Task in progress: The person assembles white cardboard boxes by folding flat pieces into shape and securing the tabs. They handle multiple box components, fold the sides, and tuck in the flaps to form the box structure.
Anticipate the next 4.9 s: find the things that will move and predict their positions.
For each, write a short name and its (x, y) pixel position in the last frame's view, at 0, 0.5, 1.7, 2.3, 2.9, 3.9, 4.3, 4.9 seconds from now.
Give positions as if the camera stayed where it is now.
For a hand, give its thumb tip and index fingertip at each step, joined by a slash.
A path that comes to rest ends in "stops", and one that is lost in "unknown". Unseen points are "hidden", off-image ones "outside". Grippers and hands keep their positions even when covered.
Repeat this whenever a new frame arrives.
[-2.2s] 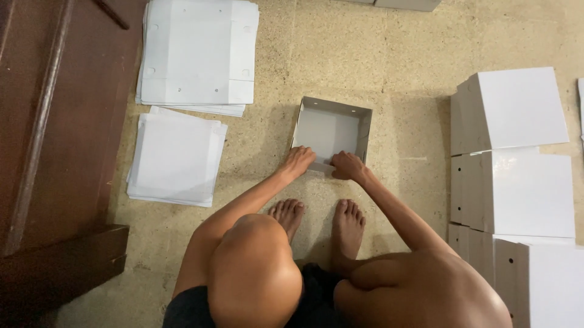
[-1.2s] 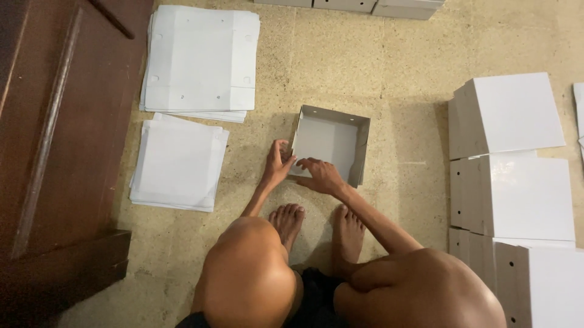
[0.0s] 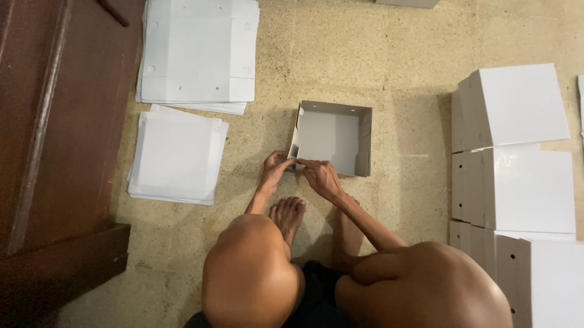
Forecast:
left hand: (295, 160)/(289, 155) (294, 159)/(289, 154) (296, 160)/(292, 155) (300, 158)/(294, 155) (303, 164)/(298, 157) (300, 157)/(296, 155) (305, 158)/(297, 153) (301, 160)/(298, 145)
right hand: (307, 170)/(298, 161) (306, 170)/(296, 161) (306, 169)/(298, 162) (301, 160)/(300, 154) (303, 159)/(303, 156) (304, 163)/(303, 159) (307, 159)/(301, 157) (309, 163)/(310, 158)

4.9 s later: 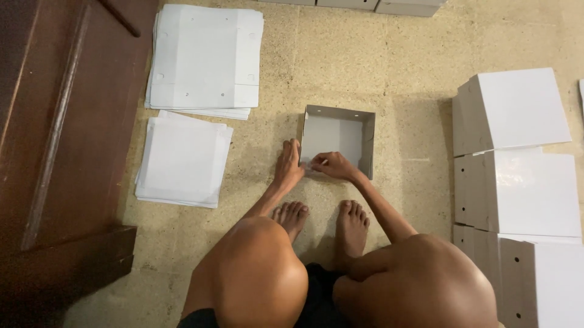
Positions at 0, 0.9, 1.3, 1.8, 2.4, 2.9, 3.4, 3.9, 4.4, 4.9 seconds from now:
open cardboard box with grey interior: (338, 142) (337, 151) (334, 149) (326, 148) (320, 146) (319, 145) (316, 146) (319, 142) (325, 143) (328, 125)
left hand: (303, 164)/(299, 149) (304, 185)/(310, 178) (311, 188)/(314, 168) (356, 190)/(357, 165) (347, 187)/(348, 177) (346, 189)/(343, 180) (319, 192)/(325, 183) (311, 184)/(316, 173) (306, 172)/(307, 153) (294, 131)/(291, 140)
right hand: (311, 167)/(311, 163) (343, 187)/(345, 182) (334, 172)/(337, 164) (357, 174)/(356, 173) (349, 181)/(356, 171) (343, 181)/(346, 175) (340, 180)/(347, 169) (348, 175)/(343, 177) (348, 160)/(355, 158) (364, 145)/(368, 150)

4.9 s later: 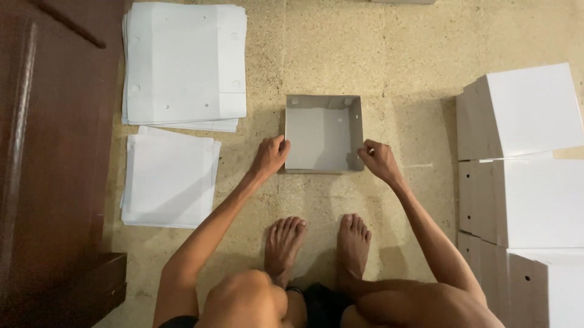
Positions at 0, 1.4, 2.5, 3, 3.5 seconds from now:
open cardboard box with grey interior: (323, 134) (290, 97) stops
small flat white cardboard sheet: (170, 179) (165, 178) (165, 181) (156, 183) (170, 176)
left hand: (286, 142)/(283, 152) (173, 209)/(150, 222) (173, 214)/(148, 223) (158, 213)/(148, 228) (151, 223)/(149, 220)
right hand: (362, 151)/(366, 157) (251, 90)/(255, 86) (196, 153)/(192, 138) (165, 152)/(165, 148) (186, 139)/(186, 130)

